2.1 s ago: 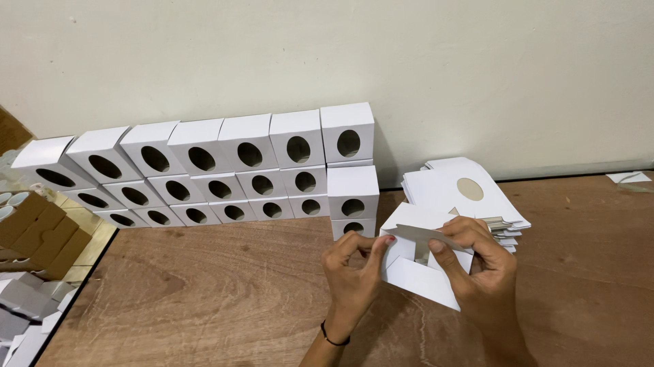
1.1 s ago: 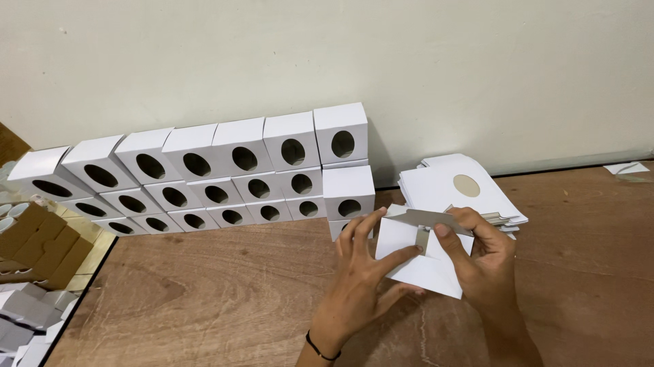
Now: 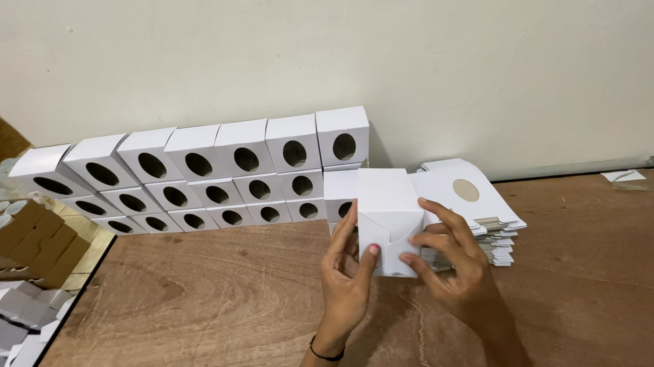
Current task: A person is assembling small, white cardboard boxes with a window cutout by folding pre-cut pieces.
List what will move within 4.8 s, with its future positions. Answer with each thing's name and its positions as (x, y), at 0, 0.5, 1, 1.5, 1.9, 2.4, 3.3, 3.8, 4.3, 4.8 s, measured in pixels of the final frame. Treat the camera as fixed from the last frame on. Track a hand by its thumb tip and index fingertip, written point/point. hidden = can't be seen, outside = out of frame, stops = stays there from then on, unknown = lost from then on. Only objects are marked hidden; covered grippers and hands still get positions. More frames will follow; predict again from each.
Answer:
white cardboard box with oval window: (389, 221) (395, 228) (408, 236) (407, 234) (399, 233) (397, 236) (385, 222) (386, 223) (407, 247) (421, 268)
left hand: (377, 250)/(357, 211) (378, 254)/(369, 223) (384, 256)/(377, 222) (380, 254)/(372, 221) (399, 256)/(372, 224) (409, 269)/(374, 218) (383, 274)/(346, 204) (366, 295)/(321, 197) (387, 291)/(363, 227) (392, 314)/(382, 239)
right hand: (408, 265)/(412, 249) (409, 261)/(418, 249) (417, 274)/(418, 258) (421, 260)/(422, 205) (406, 259)/(421, 206) (415, 256)/(416, 209) (402, 295)/(450, 204) (402, 290)/(402, 240) (426, 276)/(450, 213) (455, 295)/(447, 221)

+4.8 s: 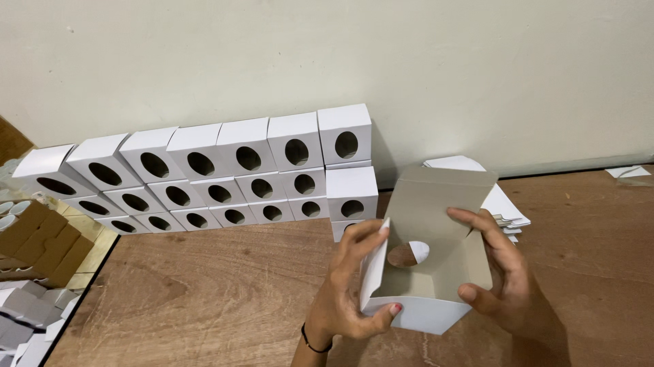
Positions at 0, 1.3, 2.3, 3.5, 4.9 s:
white cardboard box with oval window: (427, 265) (412, 277) (407, 278) (411, 261) (396, 269)
left hand: (398, 312)/(387, 237) (382, 246)/(396, 229) (375, 252)/(358, 293) (373, 271)/(347, 293) (377, 269)/(388, 251)
right hand: (462, 292)/(451, 218) (400, 319)/(417, 264) (394, 326)/(403, 251) (408, 293)/(432, 227) (416, 255)/(425, 227)

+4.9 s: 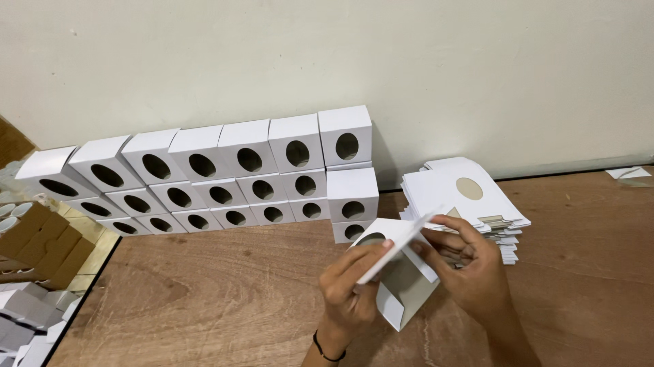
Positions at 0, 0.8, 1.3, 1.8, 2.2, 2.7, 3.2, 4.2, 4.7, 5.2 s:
white cardboard box with oval window: (396, 269) (397, 272) (392, 269) (380, 261) (392, 268) (403, 287) (403, 283) (404, 294) (406, 274) (408, 278)
left hand: (378, 269)/(389, 251) (374, 277)/(393, 260) (362, 271)/(379, 253) (376, 271)/(388, 254) (400, 285)/(411, 264) (389, 262)/(395, 280) (371, 253)/(393, 271) (321, 237)/(379, 255) (380, 263)/(378, 231) (384, 277)/(389, 254)
right hand: (416, 256)/(426, 228) (448, 275)/(455, 284) (425, 257)/(425, 267) (456, 275)/(449, 270) (431, 272)/(438, 272) (411, 294)/(417, 237) (410, 300)/(422, 267) (435, 298)/(422, 237) (424, 299)/(426, 258) (432, 297)/(425, 257)

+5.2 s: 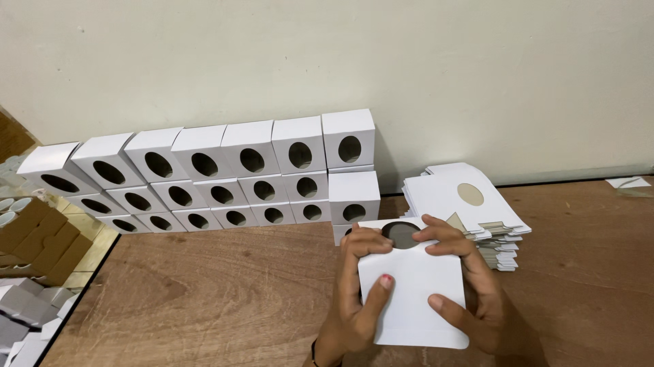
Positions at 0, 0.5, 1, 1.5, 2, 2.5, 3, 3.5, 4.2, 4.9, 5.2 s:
white cardboard box with oval window: (411, 281) (415, 276) (412, 277) (390, 244) (386, 235) (400, 226) (408, 229) (413, 230) (416, 230) (406, 238) (401, 239)
left hand: (387, 280)/(391, 258) (403, 298)/(398, 277) (402, 302)/(398, 283) (387, 296)/(386, 285) (396, 290)/(384, 260) (446, 345)/(405, 250) (394, 269)/(412, 258) (409, 281)/(423, 262) (425, 300)/(423, 262) (421, 294)/(422, 277) (415, 292)/(419, 277)
right hand: (434, 301)/(428, 261) (430, 304)/(427, 277) (427, 309)/(424, 285) (414, 296)/(421, 223) (459, 262)/(456, 260) (467, 273)/(458, 240) (469, 282)/(460, 241) (460, 270)/(453, 248) (448, 287)/(454, 246) (441, 293)/(438, 261) (435, 290)/(434, 259)

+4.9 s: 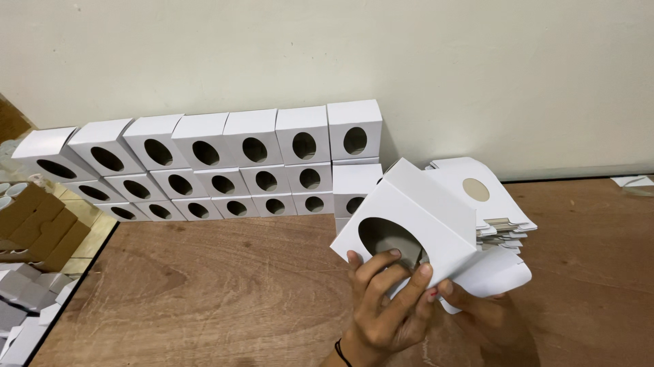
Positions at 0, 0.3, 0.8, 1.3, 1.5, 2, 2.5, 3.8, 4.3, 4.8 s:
white cardboard box with oval window: (411, 232) (406, 234) (404, 241) (412, 257) (416, 269) (422, 281) (424, 286) (412, 283) (380, 269) (414, 266)
left hand: (427, 291)/(429, 274) (421, 289)/(425, 274) (394, 279)/(399, 261) (419, 283)/(428, 271) (419, 282)/(422, 276) (400, 283)/(409, 279) (396, 274)/(401, 273) (367, 244)/(367, 238) (346, 226)/(341, 225) (395, 273)/(380, 222)
right hand: (445, 289)/(442, 256) (439, 285)/(438, 254) (449, 273)/(506, 225) (426, 284)/(426, 268) (425, 282)/(429, 278) (442, 270)/(440, 276) (454, 266)/(450, 271) (456, 264)/(450, 257) (417, 326)/(401, 259) (443, 250)/(434, 226)

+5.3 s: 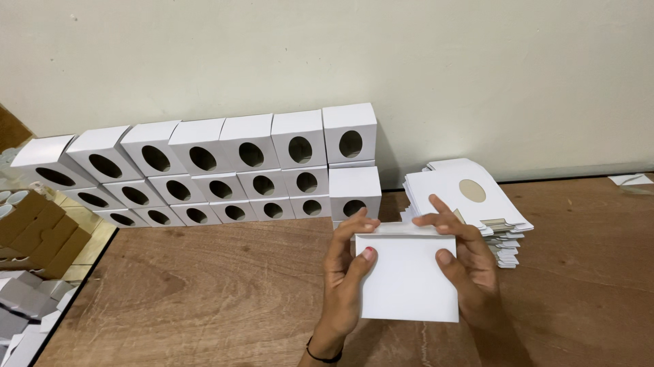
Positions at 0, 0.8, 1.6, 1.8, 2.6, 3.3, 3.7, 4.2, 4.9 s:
white cardboard box with oval window: (407, 273) (412, 278) (418, 283) (415, 282) (413, 280) (399, 281) (417, 291) (415, 289) (406, 287)
left hand: (372, 255)/(373, 237) (380, 256)/(392, 247) (410, 271)/(407, 276) (401, 269)/(401, 275) (389, 277)/(390, 283) (386, 279)/(361, 255) (364, 283)/(362, 242) (401, 324)/(397, 252) (399, 312)/(397, 257)
right hand: (442, 259)/(438, 239) (433, 261)/(430, 258) (407, 283)/(411, 277) (411, 277)/(419, 281) (447, 283)/(464, 293) (426, 290)/(455, 284) (455, 287)/(483, 281) (440, 283)/(430, 270) (440, 294)/(416, 288)

